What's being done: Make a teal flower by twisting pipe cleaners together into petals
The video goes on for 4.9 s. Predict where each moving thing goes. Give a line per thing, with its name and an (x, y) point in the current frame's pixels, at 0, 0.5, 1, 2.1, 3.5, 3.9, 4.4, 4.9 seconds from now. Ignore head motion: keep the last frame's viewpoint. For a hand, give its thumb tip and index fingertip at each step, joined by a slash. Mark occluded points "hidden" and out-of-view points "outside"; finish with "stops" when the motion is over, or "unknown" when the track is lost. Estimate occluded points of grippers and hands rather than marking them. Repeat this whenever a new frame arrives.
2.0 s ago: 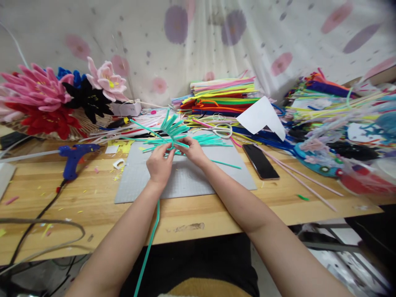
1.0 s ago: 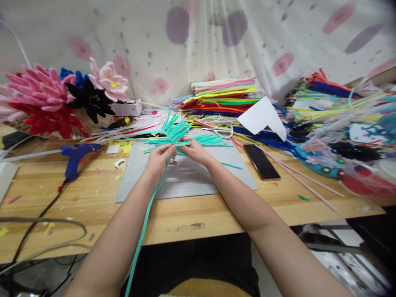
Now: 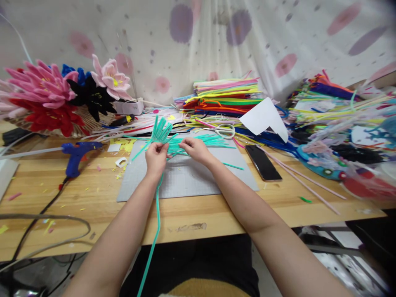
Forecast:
left hand: (169, 143)/(164, 147) (175, 147)/(170, 154) (175, 147)/(172, 152) (172, 146)/(171, 152) (174, 151)/(169, 155) (172, 151)/(168, 152) stops
right hand: (179, 144)/(182, 150) (184, 147)/(183, 148) (184, 142)/(187, 146) (181, 143)/(185, 145) (183, 151)/(182, 151) stops

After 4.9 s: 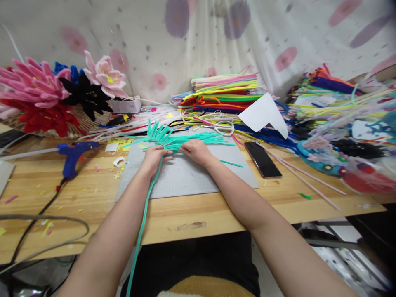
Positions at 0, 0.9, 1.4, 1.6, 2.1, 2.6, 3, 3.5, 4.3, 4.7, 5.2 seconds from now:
left hand: (169, 152)/(164, 150) (173, 149)/(164, 151) (171, 149)/(168, 143) (172, 148)/(167, 143) (173, 146)/(168, 148) (170, 143)/(165, 144) (173, 144)/(169, 146) (174, 148)/(173, 151) (176, 148)/(178, 153) (172, 147)/(176, 151) (167, 148)/(169, 152)
right hand: (179, 150)/(183, 152) (180, 144)/(180, 145) (180, 146)/(183, 151) (178, 149)/(181, 152) (181, 148)/(184, 150) (181, 148)/(185, 151) (182, 147)/(184, 148) (184, 143)/(184, 142) (187, 143)/(186, 145) (184, 143)/(185, 144) (183, 149)/(182, 151)

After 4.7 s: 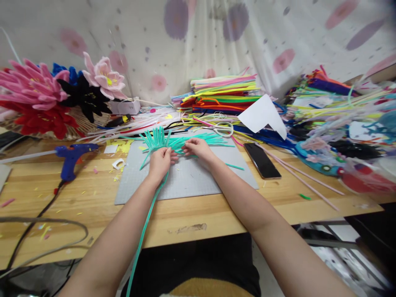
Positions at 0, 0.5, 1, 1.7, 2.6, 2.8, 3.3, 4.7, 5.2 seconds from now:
left hand: (171, 148)/(176, 152) (167, 150)/(169, 153) (167, 150)/(169, 154) (170, 149)/(172, 154) (163, 145)/(167, 150) stops
right hand: (184, 144)/(185, 145) (182, 151)/(181, 153) (182, 152)/(183, 155) (184, 151)/(185, 155) (262, 158)/(260, 156) (254, 159)/(262, 151) (249, 161)/(258, 145) (272, 165)/(265, 155) (271, 166)/(263, 159)

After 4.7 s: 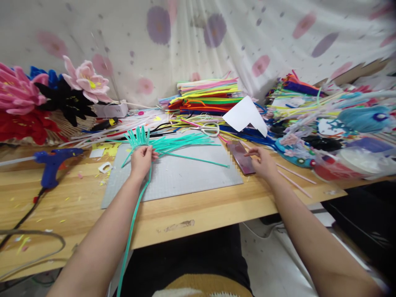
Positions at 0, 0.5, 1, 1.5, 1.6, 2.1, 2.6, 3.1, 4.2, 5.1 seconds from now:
teal pipe cleaner petal with long stem: (140, 142) (140, 142) (140, 143) (140, 142) (142, 142) (144, 143) (156, 146) stops
left hand: (152, 146)/(155, 150) (152, 147)/(154, 151) (152, 146)/(154, 151) (153, 146)/(155, 151) (154, 147)/(157, 151) (156, 148)/(158, 154) (169, 154)/(170, 160) (167, 149)/(166, 153) (164, 151)/(162, 157) (166, 153)/(163, 156)
right hand: (254, 161)/(248, 152) (254, 162)/(247, 156) (253, 165)/(246, 160) (256, 157)/(252, 152) (245, 154)/(242, 151) (172, 147)/(173, 145) (167, 146)/(172, 147) (164, 147)/(167, 149) (165, 156)/(165, 151) (163, 155)/(165, 153)

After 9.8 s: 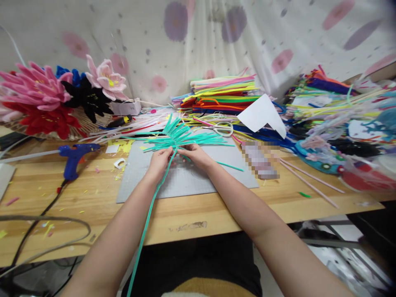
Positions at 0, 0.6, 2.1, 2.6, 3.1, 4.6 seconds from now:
teal pipe cleaner petal with long stem: (174, 142) (172, 142) (165, 144) (168, 147) (168, 148) (175, 159)

